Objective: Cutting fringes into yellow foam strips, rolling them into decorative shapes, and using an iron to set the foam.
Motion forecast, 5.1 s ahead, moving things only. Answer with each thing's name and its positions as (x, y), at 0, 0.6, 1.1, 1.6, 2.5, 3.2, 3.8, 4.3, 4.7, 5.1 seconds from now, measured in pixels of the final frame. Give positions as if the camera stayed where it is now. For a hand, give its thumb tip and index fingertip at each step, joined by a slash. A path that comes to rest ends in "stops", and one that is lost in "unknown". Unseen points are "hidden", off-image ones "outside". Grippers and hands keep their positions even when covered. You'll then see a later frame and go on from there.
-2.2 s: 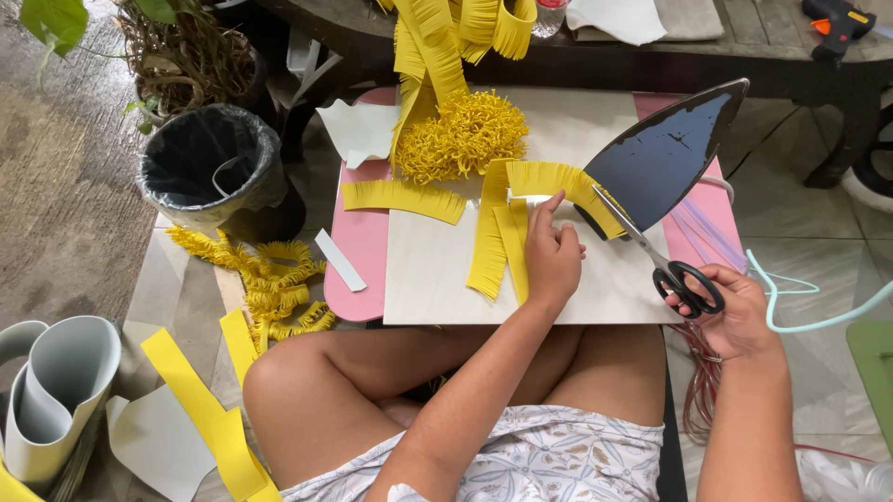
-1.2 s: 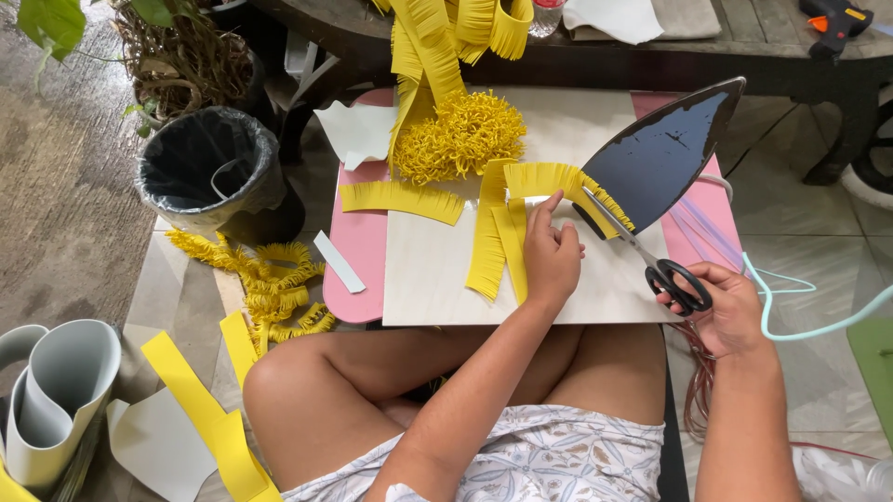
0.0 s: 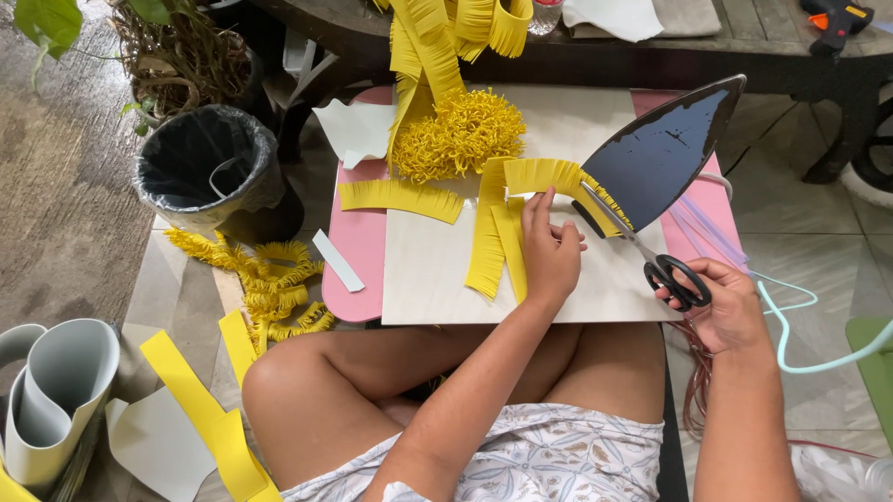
black-handled scissors: (649, 254) (649, 259) (640, 305) (571, 259) (545, 273) stops
fringed yellow foam strip: (573, 180) (577, 181) (527, 224) (513, 249) (490, 253) (482, 259) (503, 271) (504, 307) (497, 280) (497, 245)
left hand: (568, 226)/(555, 192) (567, 226)/(557, 192) (520, 245)/(507, 226) (492, 260)/(458, 269) (489, 292)/(493, 311) (496, 292)/(493, 307) (524, 305)/(519, 294) (524, 317)/(515, 299) (514, 294)/(509, 286) (509, 293)/(501, 289)
right hand: (687, 275)/(687, 268) (687, 283)/(684, 278) (663, 344)/(663, 327) (570, 287)/(582, 280) (511, 241)/(512, 274) (488, 270)/(513, 301) (520, 258)/(537, 300) (526, 262)/(531, 306) (511, 251)/(527, 300) (589, 244)/(548, 272)

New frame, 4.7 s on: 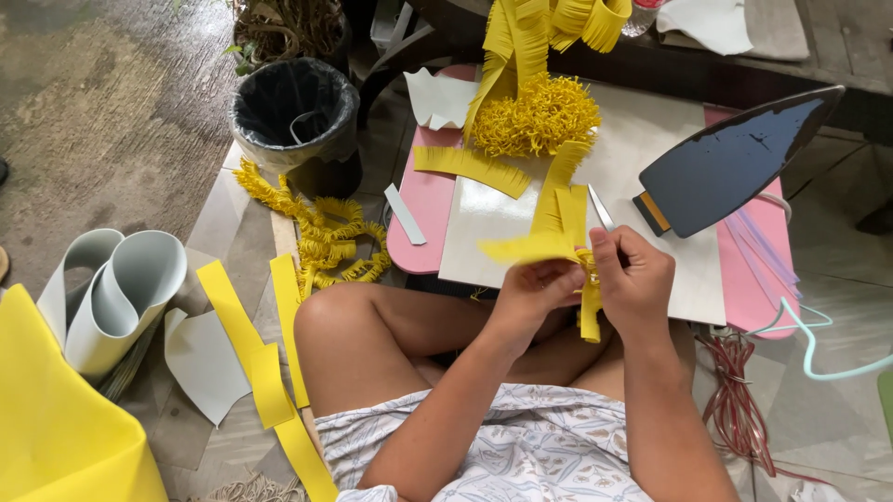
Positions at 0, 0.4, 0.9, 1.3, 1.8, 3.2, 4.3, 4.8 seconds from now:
fringed yellow foam strip: (575, 255) (574, 227) (556, 250) (544, 249) (534, 255) (550, 257) (539, 268) (537, 316)
left hand: (588, 271)/(581, 266) (579, 273)/(569, 269) (580, 279)/(563, 271) (579, 283)/(560, 285) (576, 280)/(555, 266) (580, 286)/(566, 290) (588, 301)/(580, 286) (595, 296)/(568, 290)
right hand: (600, 226)/(603, 276) (679, 228)/(628, 254) (567, 240)/(579, 265) (543, 259)/(582, 278) (532, 301)/(562, 306) (572, 315)/(582, 299) (596, 293)/(595, 296) (590, 314)/(605, 301)

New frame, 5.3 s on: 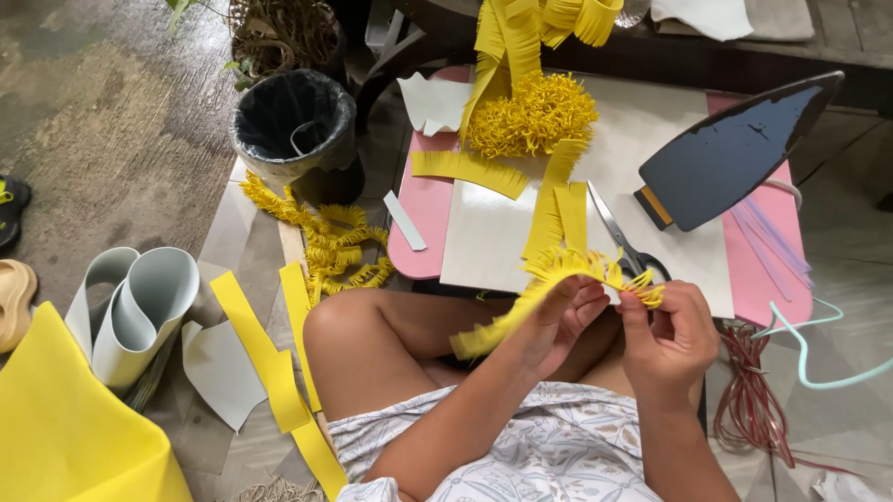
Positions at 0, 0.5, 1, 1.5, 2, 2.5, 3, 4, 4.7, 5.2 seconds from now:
fringed yellow foam strip: (560, 273) (568, 269) (562, 277) (579, 277) (586, 260) (567, 282) (580, 260) (575, 281) (576, 293) (578, 291)
left hand: (576, 275)/(587, 276) (592, 291)/(586, 288) (585, 291)/(597, 278) (579, 285)/(581, 274) (578, 280)/(585, 266) (564, 285)/(564, 277) (567, 257)/(587, 263) (602, 301)/(596, 286) (617, 306)/(594, 278) (622, 313)/(595, 289)
right hand: (626, 290)/(636, 303) (602, 316)/(618, 325) (596, 327)/(611, 334) (587, 334)/(603, 343) (586, 332)/(600, 342) (573, 345)/(590, 352) (594, 317)/(597, 321) (609, 301)/(612, 301) (609, 303)/(619, 297) (622, 299)/(626, 285)

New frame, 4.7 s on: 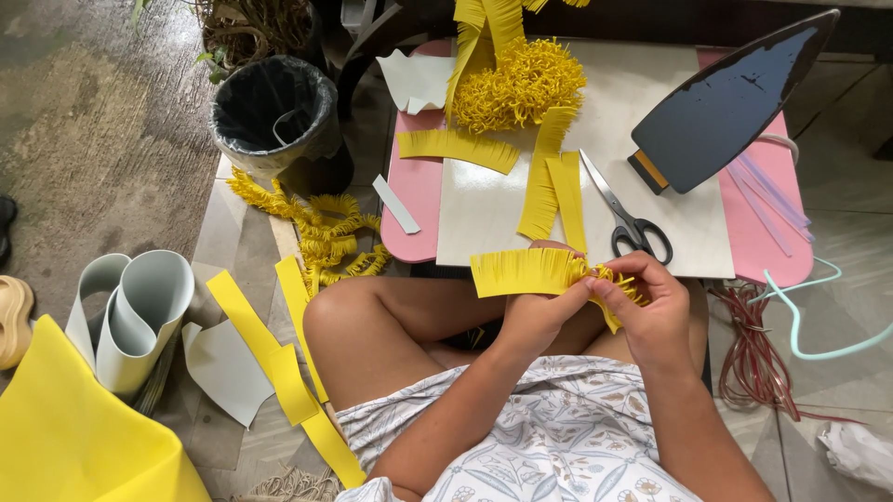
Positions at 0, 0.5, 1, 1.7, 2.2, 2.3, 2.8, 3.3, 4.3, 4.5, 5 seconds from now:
fringed yellow foam strip: (561, 272) (564, 270) (569, 262) (574, 248) (570, 249) (566, 241) (572, 248) (570, 254) (575, 247) (563, 245) (570, 252)
left hand: (603, 283)/(578, 255) (609, 289)/(581, 266) (600, 284)/(585, 271) (588, 272)/(572, 260) (582, 268)/(569, 262) (584, 264)/(567, 255) (588, 266)/(564, 258) (591, 274)/(564, 260) (584, 262)/(583, 257) (566, 254)/(568, 255) (591, 274)/(586, 270)
right hand: (596, 280)/(606, 273) (609, 275)/(613, 259) (618, 272)/(615, 264) (585, 290)/(589, 283) (592, 294)/(579, 306) (593, 323)/(596, 312) (583, 280)/(588, 285) (565, 295)/(602, 259) (665, 245)/(623, 236) (600, 278)/(608, 247) (609, 271)/(611, 270)

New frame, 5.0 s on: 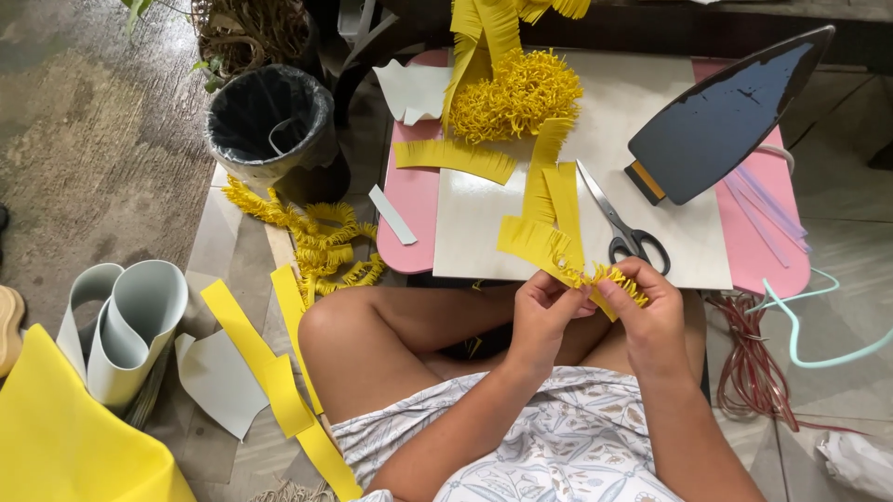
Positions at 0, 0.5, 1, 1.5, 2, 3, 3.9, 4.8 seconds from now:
black-handled scissors: (622, 230) (622, 230) (622, 230) (622, 230) (622, 230) (620, 227) (697, 280) (711, 261)
fringed yellow foam strip: (567, 262) (565, 263) (566, 266) (563, 268) (559, 265) (578, 249) (643, 218) (664, 201)
left hand: (588, 285)/(582, 281) (585, 283)/(584, 281) (587, 286)/(585, 282) (583, 277)/(580, 275) (589, 284)/(580, 287) (571, 247)/(555, 251) (621, 196)/(622, 197) (623, 194)/(625, 192)
right hand: (606, 282)/(608, 281) (616, 278)/(611, 273) (601, 284)/(607, 286) (603, 287)/(611, 273) (600, 295)/(598, 297) (621, 261)/(637, 248) (706, 312)/(715, 284) (735, 299)/(734, 273)

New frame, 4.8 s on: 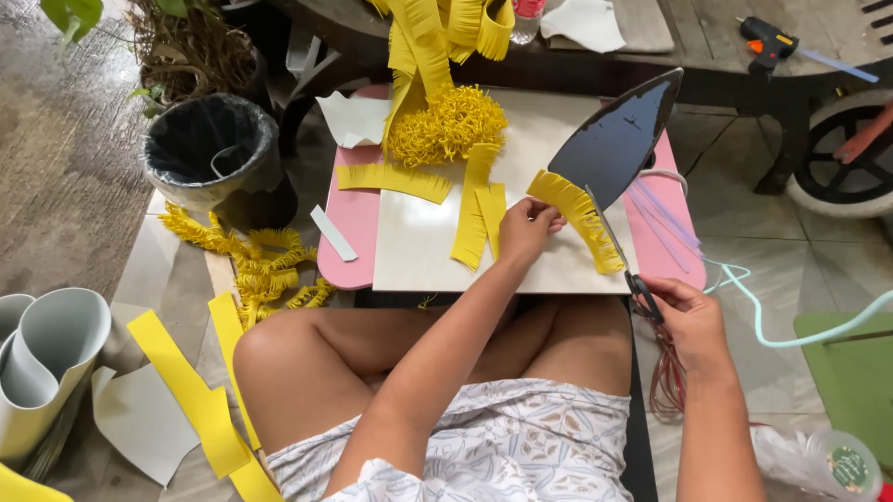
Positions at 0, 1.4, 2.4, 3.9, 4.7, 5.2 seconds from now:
black-handled scissors: (627, 269) (632, 252) (628, 252) (600, 229) stops
left hand: (550, 212)/(553, 210) (556, 216)/(557, 218) (560, 216)/(555, 213) (566, 224)/(558, 220) (568, 226)/(566, 223) (569, 226)/(566, 219)
right hand: (648, 300)/(645, 278) (657, 273)/(648, 256) (656, 275)/(650, 261) (620, 262)/(621, 245) stops

